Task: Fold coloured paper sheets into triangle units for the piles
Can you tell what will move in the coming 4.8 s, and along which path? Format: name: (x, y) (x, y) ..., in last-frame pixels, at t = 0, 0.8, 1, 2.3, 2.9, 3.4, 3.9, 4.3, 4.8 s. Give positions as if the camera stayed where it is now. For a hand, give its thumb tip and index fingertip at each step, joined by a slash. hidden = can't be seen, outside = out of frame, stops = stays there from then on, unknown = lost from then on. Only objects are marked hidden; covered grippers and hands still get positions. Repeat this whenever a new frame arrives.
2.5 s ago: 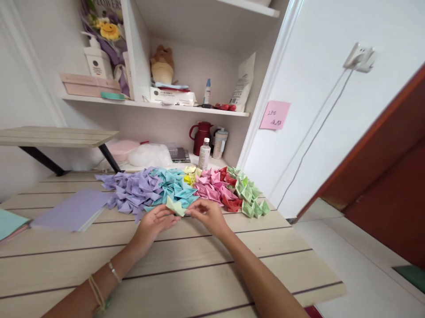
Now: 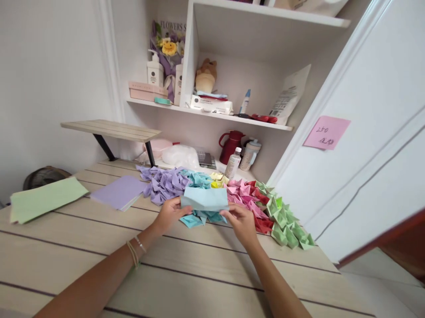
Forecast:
light blue paper sheet: (205, 199) (195, 200) (196, 199) (201, 205) (202, 212) (204, 228) (198, 226) (200, 215) (198, 211)
left hand: (193, 208)/(191, 207) (204, 223)/(201, 208) (202, 218)/(198, 214) (203, 215)/(197, 200) (200, 214)/(200, 212) (202, 216)/(204, 213) (202, 216)/(199, 216) (199, 213)/(197, 210) (201, 216)/(201, 211)
right hand: (223, 211)/(222, 214) (210, 231)/(210, 205) (216, 215)/(216, 215) (216, 213)/(216, 203) (216, 212)/(216, 214) (216, 219)/(208, 216) (211, 222)/(211, 224) (217, 215)/(214, 212) (212, 220)/(206, 211)

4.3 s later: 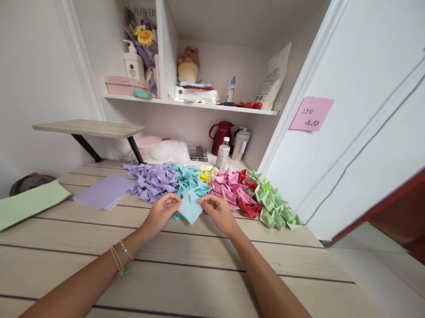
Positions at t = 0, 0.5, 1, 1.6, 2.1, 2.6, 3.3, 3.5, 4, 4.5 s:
light blue paper sheet: (190, 208) (187, 204) (185, 204) (182, 202) (189, 206) (188, 207) (187, 208) (183, 211) (189, 206) (184, 207)
right hand: (200, 204)/(198, 203) (195, 210)/(190, 202) (192, 211)/(189, 203) (193, 212)/(187, 202) (196, 205)/(191, 199) (196, 203)/(196, 199) (194, 205)/(194, 200) (189, 215)/(188, 206) (194, 208)/(194, 199) (193, 212)/(186, 209)

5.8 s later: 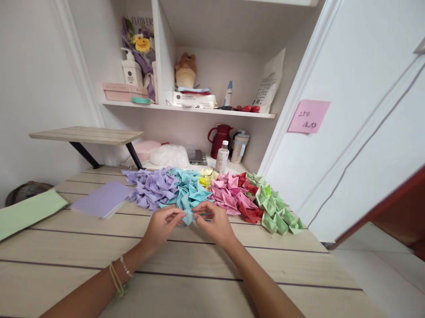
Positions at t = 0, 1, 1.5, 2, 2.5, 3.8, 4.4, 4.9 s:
light blue paper sheet: (188, 216) (186, 223) (179, 226) (184, 218) (182, 213) hidden hidden hidden
light green paper sheet: (29, 211) (29, 211) (29, 211) (29, 211) (29, 211) (5, 216) outside (180, 202)
left hand: (186, 216)/(187, 218) (186, 219)/(188, 225) (180, 209)/(180, 214) (188, 222)/(187, 214) (184, 212)/(178, 208) (195, 240)/(198, 239) (195, 240)/(198, 236) (177, 210)/(174, 191)
right hand: (196, 218)/(193, 211) (192, 223)/(192, 226) (187, 228)/(182, 227) (195, 221)/(191, 221) (190, 219)/(191, 214) (30, 225)/(22, 225) (36, 223)/(38, 228) (210, 211)/(205, 210)

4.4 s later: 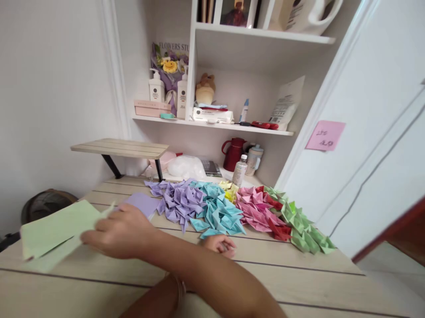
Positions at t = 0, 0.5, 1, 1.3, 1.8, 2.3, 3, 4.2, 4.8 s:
light green paper sheet: (72, 245) (268, 227) (273, 217) (272, 222) (281, 227) (284, 223) (288, 226) (300, 254) (292, 251)
left hand: (235, 257)/(235, 253) (222, 226)/(212, 205) (214, 216)/(202, 211) (223, 224)/(219, 215) (228, 232)/(225, 224) (229, 230)/(216, 209) (230, 236)/(224, 218) (232, 239)/(231, 228) (226, 228)/(222, 226)
right hand: (100, 237)/(98, 241) (252, 228)/(246, 226) (248, 227)/(248, 215) (242, 234)/(237, 223) (242, 238)/(241, 235) (240, 237)/(239, 237) (248, 234)/(245, 231) (242, 244)/(236, 227) (242, 244)/(238, 242)

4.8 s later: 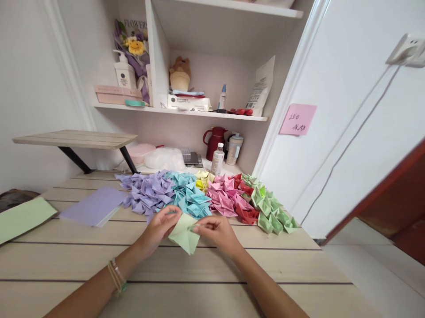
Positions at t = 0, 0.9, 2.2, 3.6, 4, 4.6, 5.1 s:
light green paper sheet: (186, 233) (189, 217) (189, 226) (191, 223) (189, 220) (189, 223) (188, 228)
left hand: (182, 217)/(181, 215) (184, 223)/(185, 215) (185, 226)/(192, 215) (188, 230)/(189, 218) (186, 226)/(184, 217) (188, 228)/(186, 225) (187, 221)/(188, 222)
right hand: (195, 231)/(194, 229) (200, 223)/(194, 217) (198, 226)/(192, 211) (196, 230)/(191, 217) (195, 227)/(197, 214) (194, 228)/(192, 220) (194, 229)/(192, 223)

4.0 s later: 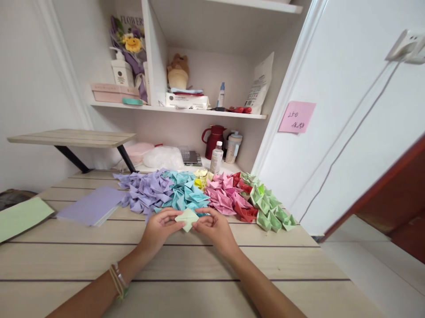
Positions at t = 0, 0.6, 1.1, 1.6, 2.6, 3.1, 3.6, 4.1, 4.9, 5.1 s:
light green paper sheet: (187, 218) (187, 222) (186, 227) (189, 224) (187, 224) (189, 226) (191, 227) (188, 227) (187, 233) (187, 234)
left hand: (184, 224)/(183, 215) (186, 227)/(184, 223) (185, 220)/(186, 220) (187, 225)/(185, 221) (187, 229)/(180, 219) (187, 227)/(189, 226) (185, 225)/(187, 220) (190, 229)/(189, 227) (188, 229)/(193, 235) (189, 229)/(193, 234)
right hand: (193, 225)/(195, 213) (192, 226)/(190, 219) (192, 227)/(190, 221) (195, 221)/(197, 219) (194, 231)/(195, 223) (194, 224)/(194, 222) (195, 229)/(193, 221) (199, 227)/(193, 224) (194, 231)/(190, 228) (194, 230)/(190, 229)

